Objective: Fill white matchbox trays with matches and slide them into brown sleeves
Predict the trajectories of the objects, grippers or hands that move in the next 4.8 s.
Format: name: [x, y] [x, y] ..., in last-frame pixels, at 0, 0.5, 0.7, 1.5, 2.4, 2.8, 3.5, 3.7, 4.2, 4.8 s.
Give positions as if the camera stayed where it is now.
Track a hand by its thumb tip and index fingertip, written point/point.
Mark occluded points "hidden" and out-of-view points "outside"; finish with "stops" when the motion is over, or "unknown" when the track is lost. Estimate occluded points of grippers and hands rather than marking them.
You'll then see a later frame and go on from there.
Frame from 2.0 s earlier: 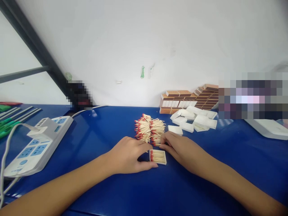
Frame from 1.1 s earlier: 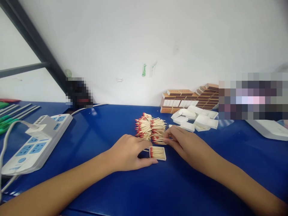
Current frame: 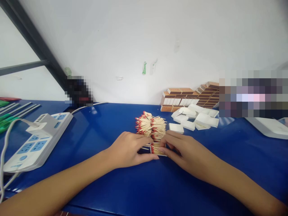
white matchbox tray: [158, 149] [157, 153] [157, 152] [159, 159] [160, 156] [160, 153] [160, 151] [159, 150] [159, 152] [159, 153]
small bunch of matches: hidden hidden hidden hidden [158, 142] [159, 142] [161, 139] [159, 145] [158, 149] [157, 151]
left hand: [158, 158]/[153, 145] [158, 164]/[151, 152] [158, 161]/[152, 150] [158, 169]/[153, 152] [157, 165]/[153, 151] [157, 163]/[153, 150] stops
right hand: [163, 148]/[164, 151] [159, 154]/[160, 156] [160, 152]/[163, 157] [166, 143]/[167, 144] [163, 144]/[167, 145] [165, 142]/[167, 145] [169, 139]/[170, 142] [167, 143]/[169, 145] [165, 149]/[165, 152] [163, 148]/[162, 151]

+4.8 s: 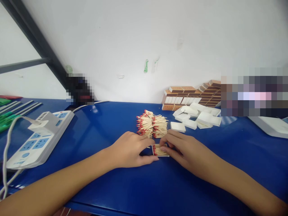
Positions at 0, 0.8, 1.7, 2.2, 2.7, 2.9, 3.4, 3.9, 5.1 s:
white matchbox tray: [160, 151] [160, 152] [162, 149] [156, 137] [152, 131] [153, 130] [151, 123] stops
brown matchbox sleeve: hidden [219, 81] [219, 81] [219, 81] [208, 88] [202, 92] [176, 137] [171, 150] [171, 150]
left hand: [158, 158]/[153, 147] [157, 158]/[154, 149] [157, 154]/[155, 143] [151, 143]/[149, 134] [149, 137]/[146, 129] [150, 137]/[147, 127] [149, 132]/[145, 123] [149, 131]/[145, 124] [147, 131]/[143, 123]
right hand: [164, 146]/[164, 149] [164, 149]/[165, 152] [188, 121]/[190, 124] [229, 79]/[230, 91] unknown

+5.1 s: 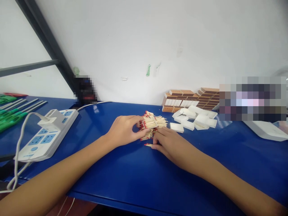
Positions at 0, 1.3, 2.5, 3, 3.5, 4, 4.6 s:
white matchbox tray: [150, 124] [156, 135] [157, 131] [156, 130] [156, 132] [157, 129] [158, 126]
brown matchbox sleeve: [170, 145] [170, 145] [170, 145] [170, 145] [172, 133] [175, 125] [176, 123]
few loose matches: [149, 145] [156, 130] hidden hidden hidden hidden hidden
left hand: [148, 129]/[145, 123] [153, 141]/[151, 131] [154, 137]/[151, 128] [152, 136]/[149, 128] [152, 137]/[151, 128] [153, 134]/[153, 124] [154, 131]/[153, 120]
right hand: [153, 144]/[157, 146] [158, 131]/[162, 132] [168, 131]/[165, 128] [173, 142]/[174, 140] [171, 140]/[171, 130] [172, 133]/[169, 122] [171, 126]/[166, 122]

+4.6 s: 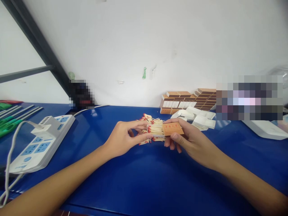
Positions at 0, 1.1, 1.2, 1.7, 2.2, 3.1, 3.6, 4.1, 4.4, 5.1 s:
white matchbox tray: [156, 130] [155, 131] [157, 131] [156, 145] [158, 145] [157, 139] [156, 159] hidden hidden hidden
brown matchbox sleeve: [173, 129] [169, 129] [171, 130] [168, 139] [172, 138] [168, 138] [162, 153] [153, 144] [140, 108] [140, 107]
left hand: [151, 137]/[151, 125] [153, 138]/[151, 124] [154, 141]/[152, 126] [160, 162]/[158, 141] [160, 160]/[159, 141] [160, 154]/[151, 136] [163, 181]/[160, 141] [160, 169]/[159, 138] [141, 112]/[141, 105] [138, 110]/[140, 102]
right hand: [169, 131]/[164, 126] [177, 123]/[160, 126] [177, 123]/[161, 126] [171, 131]/[159, 132] [166, 140]/[162, 139] [169, 131]/[160, 131] [164, 146]/[150, 141] [166, 141]/[158, 126] [170, 132]/[164, 122] [176, 125]/[174, 128]

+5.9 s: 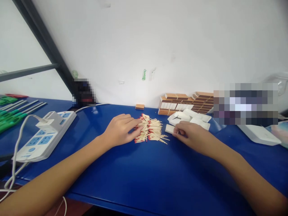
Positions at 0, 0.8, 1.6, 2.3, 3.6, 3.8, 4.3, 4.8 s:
white matchbox tray: [171, 129] [153, 152] [152, 150] [153, 156] [153, 154] [152, 150] [150, 150] [149, 150]
few loose matches: hidden hidden hidden [157, 140] [155, 150] [153, 152] [150, 155] hidden
left hand: [141, 128]/[142, 124] [151, 161]/[144, 150] [151, 158]/[143, 148] [150, 164]/[145, 151] [149, 161]/[143, 150] [150, 157]/[143, 147] stops
right hand: [175, 133]/[177, 135] [157, 138]/[156, 137] [161, 136]/[162, 139] [164, 140]/[168, 141] [160, 147]/[162, 150] [159, 148]/[159, 152] [155, 152]/[154, 156] [154, 153]/[156, 158]

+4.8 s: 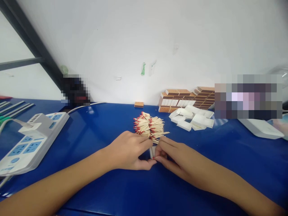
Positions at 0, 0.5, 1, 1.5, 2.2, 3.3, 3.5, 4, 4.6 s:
white matchbox tray: [153, 152] [154, 144] [150, 129] [152, 138] [158, 144] [153, 138] [154, 139] [150, 128] [153, 133]
few loose matches: hidden hidden [156, 149] [162, 136] [157, 145] hidden hidden hidden hidden
left hand: [155, 158]/[147, 150] [151, 148]/[146, 140] [147, 135]/[142, 126] [149, 145]/[143, 137] [154, 150]/[150, 140] [149, 144]/[142, 137] [150, 144]/[144, 137] [148, 135]/[143, 127] [150, 138]/[143, 132]
right hand: [160, 156]/[161, 160] [167, 138]/[166, 140] [160, 149]/[163, 151] [168, 139]/[170, 142] [165, 139]/[163, 141] [173, 130]/[176, 134] [169, 133]/[171, 137] [160, 141]/[163, 143] [164, 142]/[167, 146]

